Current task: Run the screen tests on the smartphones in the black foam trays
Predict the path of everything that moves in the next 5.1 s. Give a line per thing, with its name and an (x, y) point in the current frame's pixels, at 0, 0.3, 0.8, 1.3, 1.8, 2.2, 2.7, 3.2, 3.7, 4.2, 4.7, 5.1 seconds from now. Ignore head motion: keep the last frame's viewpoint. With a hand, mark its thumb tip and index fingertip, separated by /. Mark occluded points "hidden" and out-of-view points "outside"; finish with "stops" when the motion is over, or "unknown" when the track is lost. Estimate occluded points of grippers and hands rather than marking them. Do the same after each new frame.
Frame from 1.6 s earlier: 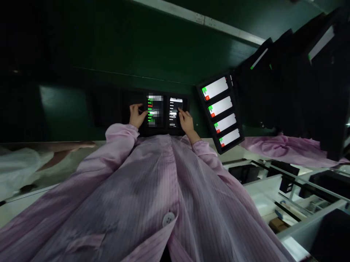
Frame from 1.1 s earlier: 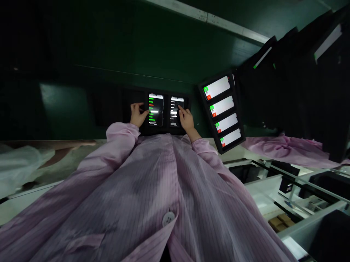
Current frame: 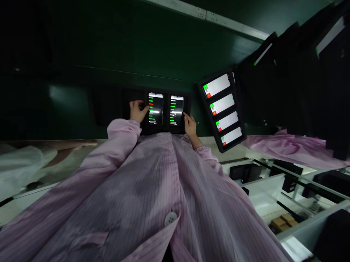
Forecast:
left hand: (147, 108)/(143, 102) (147, 108)/(143, 102) (153, 116)/(144, 102) (151, 113)/(143, 101) (151, 112)/(143, 100) (150, 106)/(143, 100) (147, 112)/(143, 103) (147, 104)/(141, 102) (146, 109)/(141, 104) (145, 113)/(142, 103) (149, 121)/(143, 106) (151, 122)/(143, 106)
right hand: (184, 115)/(180, 112) (184, 115)/(181, 113) (185, 115)/(181, 113) (186, 115)/(181, 113) (174, 115)/(173, 110) (177, 120)/(175, 123) (177, 115)/(173, 115) (181, 115)/(176, 113) (177, 111)/(175, 107) (179, 121)/(176, 118) (170, 127)/(168, 121) (174, 122)/(171, 118)

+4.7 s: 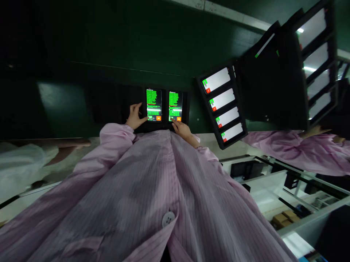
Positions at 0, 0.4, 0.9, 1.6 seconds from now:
right hand: (169, 124)/(168, 118) (174, 119)/(171, 115) (175, 115)/(172, 112) (173, 119)/(171, 117)

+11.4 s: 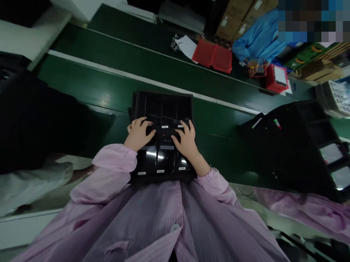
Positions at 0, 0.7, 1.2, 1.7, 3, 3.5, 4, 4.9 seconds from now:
left hand: (152, 130)/(152, 125) (143, 136)/(145, 130) (139, 148)/(132, 132) (149, 149)/(132, 131) (152, 150)/(138, 130) (141, 158)/(125, 134) (139, 149)/(123, 131) (137, 150)/(124, 134)
right hand: (171, 135)/(171, 131) (178, 136)/(179, 131) (184, 159)/(180, 157) (181, 158)/(179, 151) (181, 155)/(184, 146) (187, 153)/(187, 143) (159, 162)/(157, 156) (186, 165)/(182, 162)

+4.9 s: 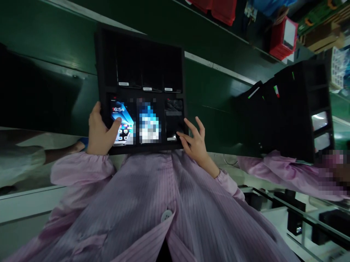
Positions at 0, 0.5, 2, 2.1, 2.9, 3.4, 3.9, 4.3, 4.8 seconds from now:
right hand: (178, 136)/(173, 134) (179, 132)/(178, 125) (167, 123)/(176, 117) (168, 125)/(176, 118) (180, 110)/(180, 101) (158, 93)/(162, 89) (156, 84)/(162, 82) (155, 80)/(159, 76) (164, 72)/(168, 68)

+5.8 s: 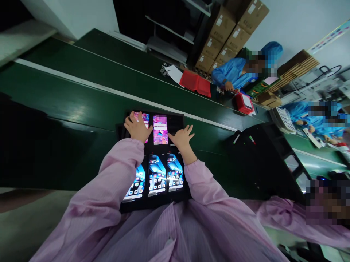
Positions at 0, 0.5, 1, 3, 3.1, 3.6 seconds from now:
right hand: (168, 131)/(180, 129) (165, 131)/(177, 127) (164, 133)/(176, 129) (166, 135)/(165, 129) (170, 142)/(168, 136) (156, 186)/(151, 184)

